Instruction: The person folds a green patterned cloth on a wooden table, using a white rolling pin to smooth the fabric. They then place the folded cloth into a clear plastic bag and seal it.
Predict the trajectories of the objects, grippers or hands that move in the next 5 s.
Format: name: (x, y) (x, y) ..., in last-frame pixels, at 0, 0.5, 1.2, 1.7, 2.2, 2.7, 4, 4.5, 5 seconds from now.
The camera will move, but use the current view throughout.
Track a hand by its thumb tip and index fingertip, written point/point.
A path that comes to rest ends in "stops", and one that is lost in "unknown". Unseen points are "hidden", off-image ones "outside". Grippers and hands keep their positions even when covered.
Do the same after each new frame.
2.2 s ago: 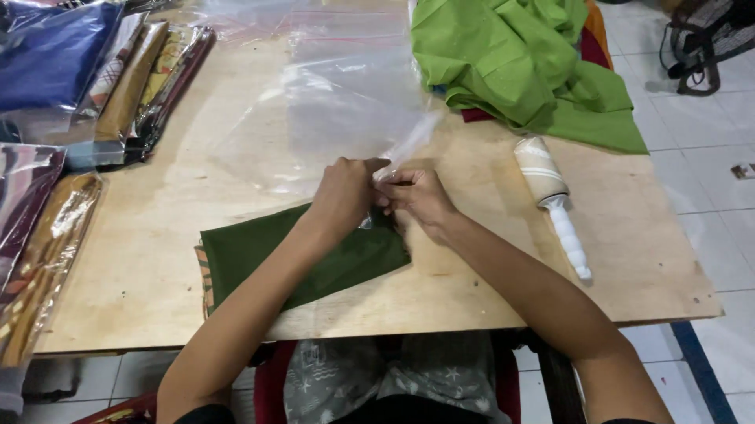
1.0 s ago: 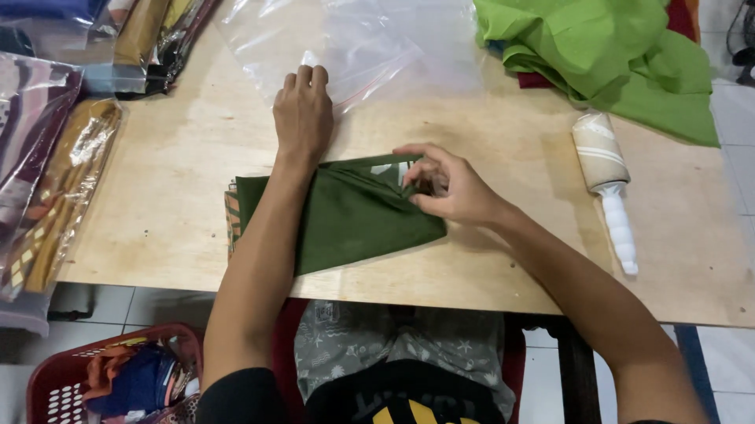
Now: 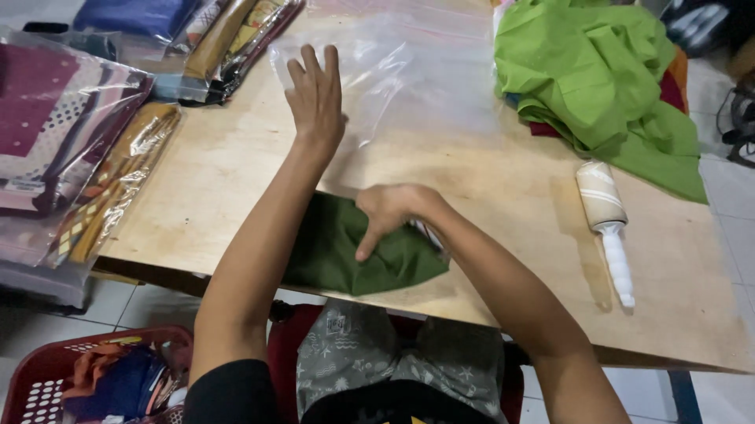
dark green patterned cloth: (354, 245) (455, 175) (418, 188) (421, 138) (450, 135) (457, 137) (442, 125) (395, 162) (390, 171)
clear plastic zip bag: (346, 82) (330, 89) (375, 105) (426, 93) (444, 88) (460, 133) (444, 139) (400, 177) (393, 181)
left hand: (343, 118)/(327, 52) (332, 100)/(340, 109) (396, 124)/(411, 110) (444, 183)/(471, 168) (370, 150)/(401, 119) (472, 210)/(487, 212) (417, 213)/(423, 154) (375, 253)/(375, 184) (370, 256)/(386, 208)
right hand: (363, 257)/(372, 230) (464, 226)/(464, 216) (422, 225)/(401, 202) (411, 171)/(415, 161) (457, 131)/(474, 116) (438, 113)/(448, 95) (435, 115)/(450, 99) (351, 215)/(347, 199) (380, 197)/(355, 200)

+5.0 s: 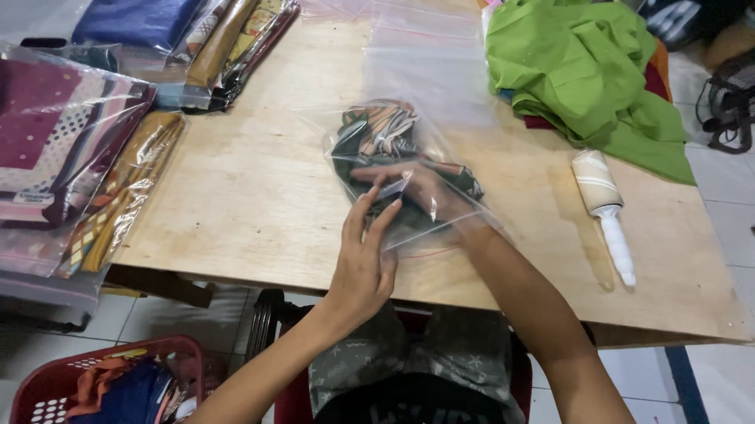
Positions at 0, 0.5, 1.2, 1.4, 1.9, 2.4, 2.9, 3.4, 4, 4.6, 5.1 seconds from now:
dark green patterned cloth: (399, 167) (403, 164) (400, 162) (395, 162) (375, 166) (374, 174) (367, 180) (364, 191) (365, 179) (373, 176) (366, 172)
clear plastic zip bag: (403, 177) (403, 177) (403, 176) (400, 177) (387, 187) (384, 193) (377, 197) (374, 206) (373, 199) (380, 197) (376, 187)
left hand: (385, 250)/(400, 202) (383, 260)/(410, 215) (386, 265)/(410, 213) (388, 268)/(412, 214) (352, 214)/(333, 166) (311, 124)/(275, 105) (299, 122)/(271, 107) (298, 123)/(271, 110) (295, 134)/(263, 105) (308, 133)/(275, 104) (435, 259)/(421, 221)
right hand: (391, 193)/(366, 198) (398, 150)/(399, 131) (344, 141)/(353, 122) (316, 143)/(349, 113) (296, 159)/(314, 126) (334, 219)/(335, 184) (328, 206)/(329, 199) (316, 207)/(305, 175) (330, 181)/(328, 157) (352, 176)/(373, 140) (345, 165)/(355, 124)

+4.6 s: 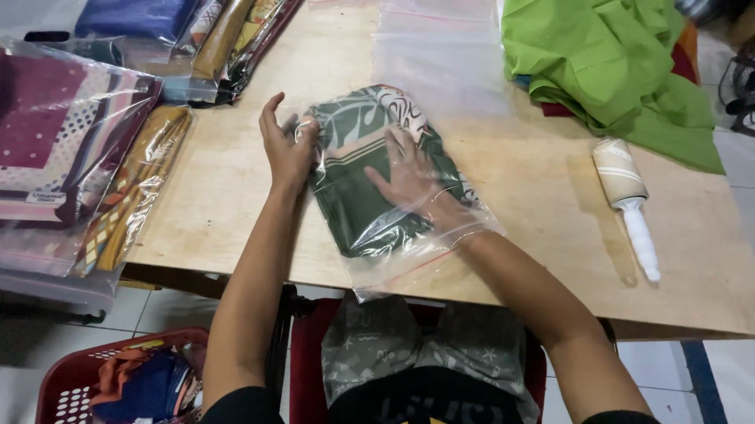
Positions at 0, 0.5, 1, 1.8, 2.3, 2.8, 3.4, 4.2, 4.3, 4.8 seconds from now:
dark green patterned cloth: (385, 167) (377, 163) (387, 167) (401, 181) (398, 189) (393, 187) (400, 181) (420, 183) (421, 185) (406, 194)
clear plastic zip bag: (392, 188) (389, 180) (403, 187) (415, 203) (411, 207) (408, 207) (416, 200) (434, 205) (434, 205) (417, 218)
left hand: (317, 124)/(283, 95) (451, 254)/(436, 215) (457, 230)/(467, 223) (495, 265)/(496, 261) (488, 272)/(495, 261) (499, 275)/(499, 271) (425, 291)/(447, 265) (449, 291)/(461, 275) (454, 295)/(463, 275) (494, 369)/(489, 367)
right hand: (363, 168)/(384, 130) (355, 156)/(365, 114) (376, 164)/(401, 120) (373, 140)/(406, 110) (328, 161)/(343, 132) (320, 171)/(319, 139) (378, 152)/(402, 115) (413, 276)/(397, 239) (409, 267)/(406, 239) (400, 272)/(391, 237)

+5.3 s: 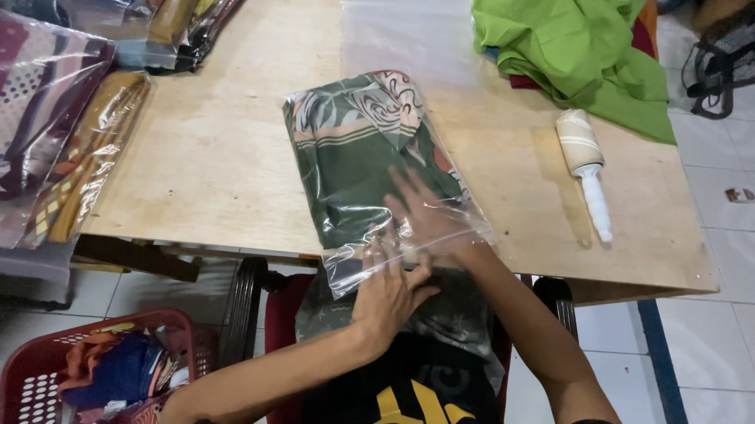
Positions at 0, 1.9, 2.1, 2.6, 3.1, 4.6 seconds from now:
dark green patterned cloth: (370, 158) (369, 119) (382, 118) (372, 125) (375, 123) (383, 115)
clear plastic zip bag: (381, 179) (371, 132) (383, 130) (373, 136) (377, 136) (388, 131)
left hand: (436, 291)/(426, 249) (380, 113)/(371, 105) (355, 77)/(355, 84) (346, 87)/(333, 93) (371, 87)/(337, 63) (380, 101)/(354, 77)
right hand: (386, 211)/(391, 166) (368, 75)/(355, 69) (373, 80)/(364, 49) (374, 77)/(407, 54) (363, 80)/(399, 57) (405, 111)/(401, 90)

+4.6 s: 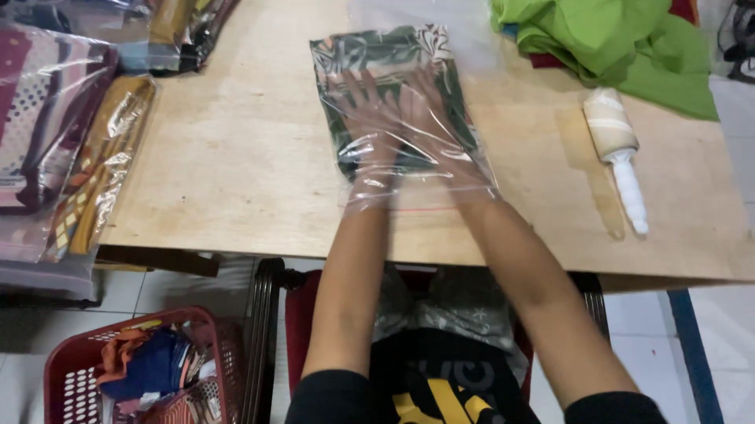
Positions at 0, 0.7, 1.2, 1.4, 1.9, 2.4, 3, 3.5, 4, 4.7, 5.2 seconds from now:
dark green patterned cloth: (393, 101) (395, 105) (404, 106) (400, 113) stops
clear plastic zip bag: (399, 120) (401, 128) (411, 131) (408, 139) (408, 135) stops
left hand: (390, 88)/(360, 64) (404, 148)/(359, 122) (416, 178)/(375, 147) (415, 190)/(385, 158) (395, 258)/(387, 229) (374, 256)/(361, 236) (365, 267)/(359, 247) (364, 265)/(362, 245) (361, 262)/(361, 245) (363, 251)/(364, 243) (366, 251)/(369, 238)
right hand: (417, 98)/(411, 74) (407, 185)/(435, 144) (423, 181)/(465, 135) (418, 197)/(438, 148) (459, 251)/(462, 222) (381, 266)/(392, 229) (367, 268)/(374, 235) (361, 269)/(370, 237) (362, 267)/(371, 238) (363, 272)/(376, 235) (365, 272)/(379, 235)

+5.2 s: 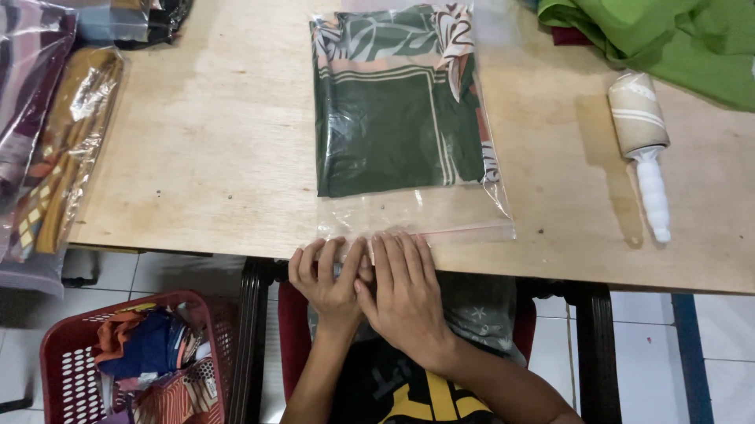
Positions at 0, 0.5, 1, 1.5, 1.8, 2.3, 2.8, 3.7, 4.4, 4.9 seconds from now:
dark green patterned cloth: (401, 101) (401, 101) (401, 101) (401, 101) (401, 101) (401, 101) (389, 134) (389, 148) stops
clear plastic zip bag: (406, 124) (405, 125) (406, 123) (408, 126) (406, 124) (407, 126) (395, 161) (393, 182) (391, 184) (388, 185)
left hand: (358, 256)/(361, 241) (369, 256)/(367, 237) (371, 258)/(370, 238) (372, 260)/(369, 239) (370, 261)/(368, 238) (377, 261)/(370, 240) (341, 270)/(346, 265) (462, 328)/(459, 283) (471, 295)/(474, 296) (473, 295)/(470, 301)
right hand: (356, 279)/(372, 239) (363, 277)/(380, 238) (368, 279)/(392, 238) (363, 278)/(400, 239) (379, 267)/(407, 233) (379, 258)/(420, 233) (429, 272)/(413, 264) (500, 288)/(500, 281) (495, 294)/(495, 287) (498, 297)/(498, 292)

